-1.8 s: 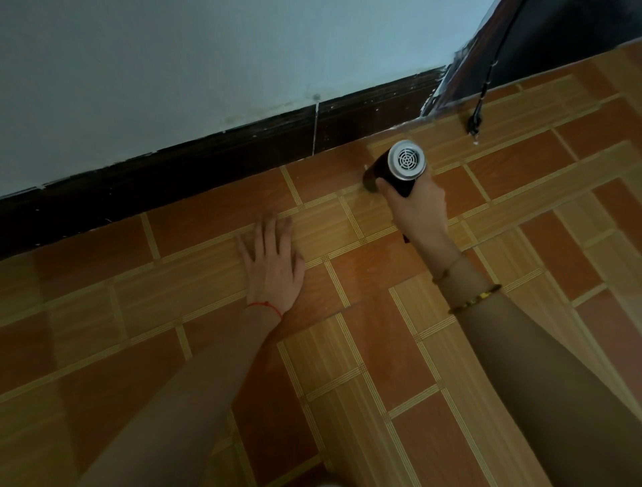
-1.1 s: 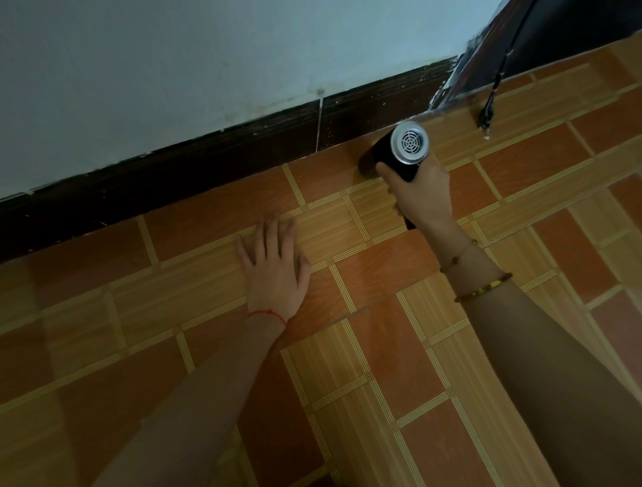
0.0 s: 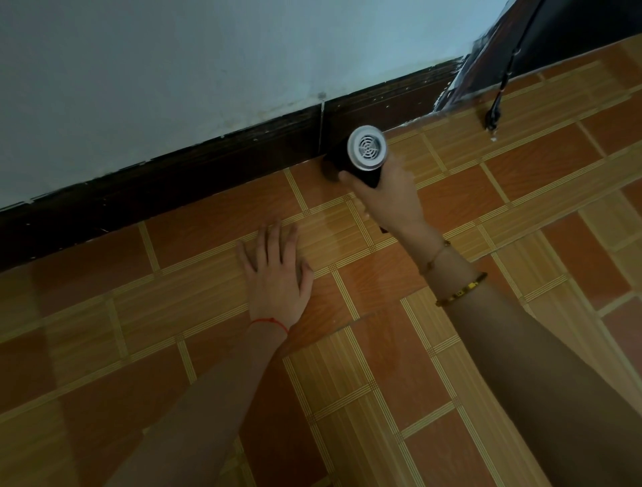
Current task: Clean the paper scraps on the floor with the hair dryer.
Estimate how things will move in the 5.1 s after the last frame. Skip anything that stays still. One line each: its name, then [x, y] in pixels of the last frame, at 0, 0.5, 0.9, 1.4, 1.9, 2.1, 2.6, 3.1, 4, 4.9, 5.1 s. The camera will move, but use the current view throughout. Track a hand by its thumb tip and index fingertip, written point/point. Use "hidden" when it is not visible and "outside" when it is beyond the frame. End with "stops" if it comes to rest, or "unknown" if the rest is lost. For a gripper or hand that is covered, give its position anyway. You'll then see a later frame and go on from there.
black hair dryer with silver vent: [360, 157] [400, 144] [363, 205] [416, 286] [495, 293] [451, 295] [470, 202] [464, 162] [433, 127] [480, 187] [482, 219]
left hand: [303, 261]/[291, 230] [303, 261]/[290, 231] [304, 261]/[289, 230] [320, 279]/[311, 249] [355, 296]/[349, 262] [347, 287]/[341, 254] [349, 240]/[343, 209] [351, 236]/[341, 205] [351, 233]/[341, 205] [352, 235]/[343, 205] [359, 238]/[344, 207]
right hand: [339, 173]/[366, 148] [376, 156]/[410, 138] [345, 222]/[367, 193] [397, 304]/[421, 263] [470, 303]/[508, 281] [431, 311]/[461, 278] [448, 213]/[480, 197] [445, 170]/[478, 153] [415, 136]/[442, 121] [456, 194]/[487, 181] [458, 227]/[485, 217]

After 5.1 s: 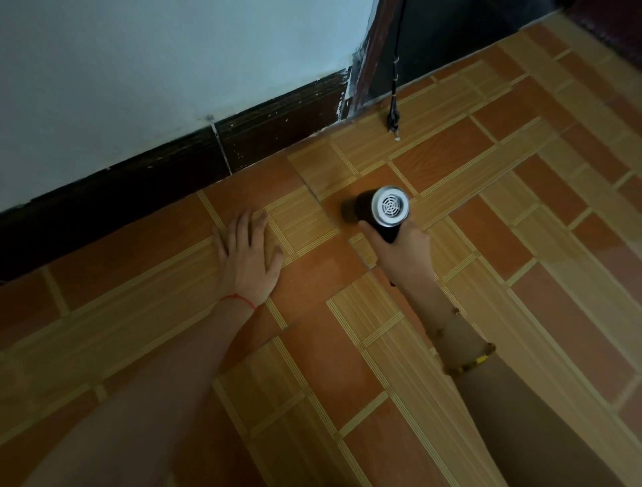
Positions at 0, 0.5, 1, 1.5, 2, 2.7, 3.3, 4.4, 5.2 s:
black hair dryer with silver vent: [383, 212] [386, 260] [338, 301] [252, 301] [247, 312] [200, 315] [110, 311] [21, 302] [15, 303]
left hand: [276, 247]/[262, 218] [271, 304]/[260, 270] [242, 332]/[232, 299] [172, 352]/[156, 325] [142, 383]/[124, 356] [115, 412]/[98, 378] [64, 437]/[43, 406] stops
right hand: [360, 223]/[388, 209] [362, 272]/[398, 250] [318, 320]/[346, 281] [235, 326]/[258, 278] [231, 341]/[255, 292] [183, 347]/[204, 289] [93, 342]/[120, 290] outside/[31, 277] outside/[26, 278]

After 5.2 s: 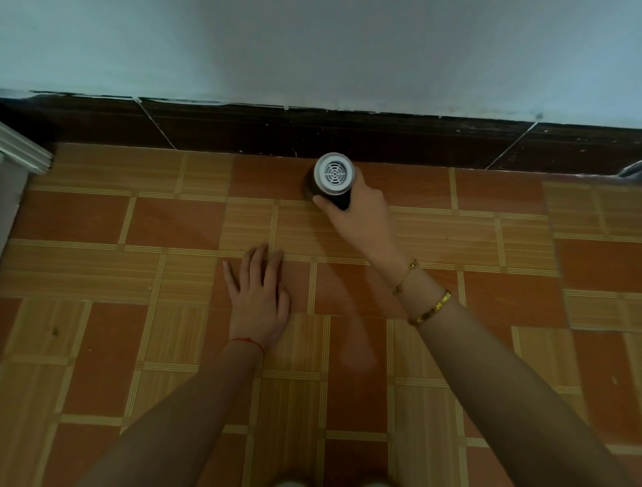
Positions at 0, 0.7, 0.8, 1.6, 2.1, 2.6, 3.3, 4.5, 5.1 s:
black hair dryer with silver vent: [331, 181] [319, 246] [316, 227] [159, 260] [177, 211] [156, 204] [129, 215] [352, 230] [420, 250]
left hand: [282, 285]/[280, 254] [241, 289]/[235, 260] [223, 294]/[214, 267] [146, 325]/[124, 304] [145, 323]/[123, 302] [144, 323]/[122, 302] [142, 322]/[123, 302] [267, 285]/[261, 258] [306, 286]/[298, 257]
right hand: [314, 196]/[341, 168] [304, 267]/[324, 230] [299, 247]/[321, 212] [147, 284]/[160, 235] [162, 234]/[183, 193] [142, 228]/[156, 186] [118, 240]/[129, 196] [337, 249]/[360, 214] [401, 263]/[425, 238]

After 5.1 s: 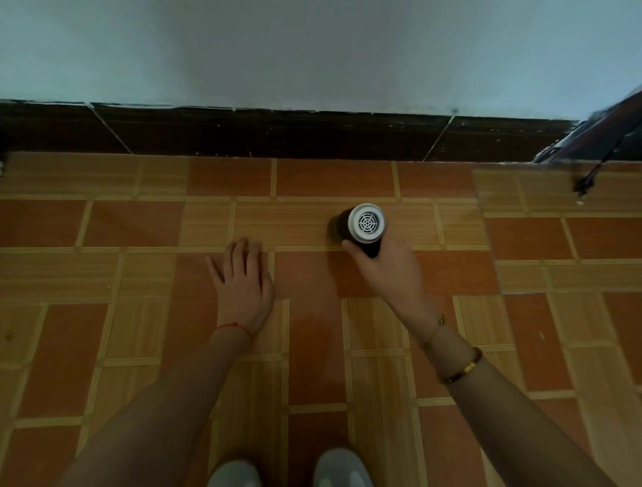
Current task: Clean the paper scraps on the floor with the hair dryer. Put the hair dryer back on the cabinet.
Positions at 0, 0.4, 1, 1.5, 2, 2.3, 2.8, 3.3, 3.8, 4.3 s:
black hair dryer with silver vent: [361, 228] [320, 231] [350, 188] [334, 236] [418, 237] [386, 264] [422, 226] [360, 210] [347, 223] [279, 260]
left hand: [265, 273]/[257, 248] [262, 273]/[255, 247] [262, 272]/[256, 246] [268, 273]/[256, 248] [309, 279]/[296, 253] [310, 272]/[300, 246] [305, 272]/[298, 247] [303, 271]/[300, 247] [280, 214]/[292, 224] [222, 259]/[230, 251]
right hand: [344, 240]/[366, 218] [306, 243]/[330, 215] [334, 198]/[361, 179] [319, 250]/[341, 226] [398, 245]/[426, 229] [371, 276]/[395, 247] [401, 233]/[430, 216] [341, 221]/[355, 212] [348, 221]/[329, 240] [282, 262]/[276, 289]

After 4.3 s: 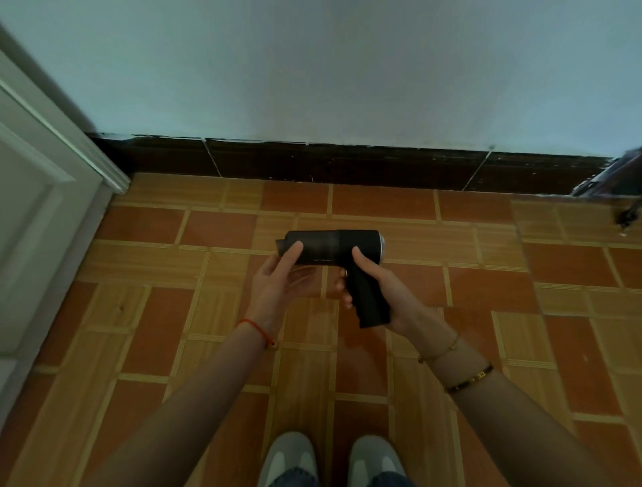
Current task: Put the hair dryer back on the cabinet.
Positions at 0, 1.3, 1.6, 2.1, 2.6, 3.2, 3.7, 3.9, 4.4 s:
black hair dryer with silver vent: [343, 254] [316, 99] hidden hidden hidden hidden hidden hidden hidden
left hand: [302, 248]/[302, 248] [230, 93]/[243, 118] unknown
right hand: [347, 254]/[338, 277] [329, 79]/[316, 139] unknown

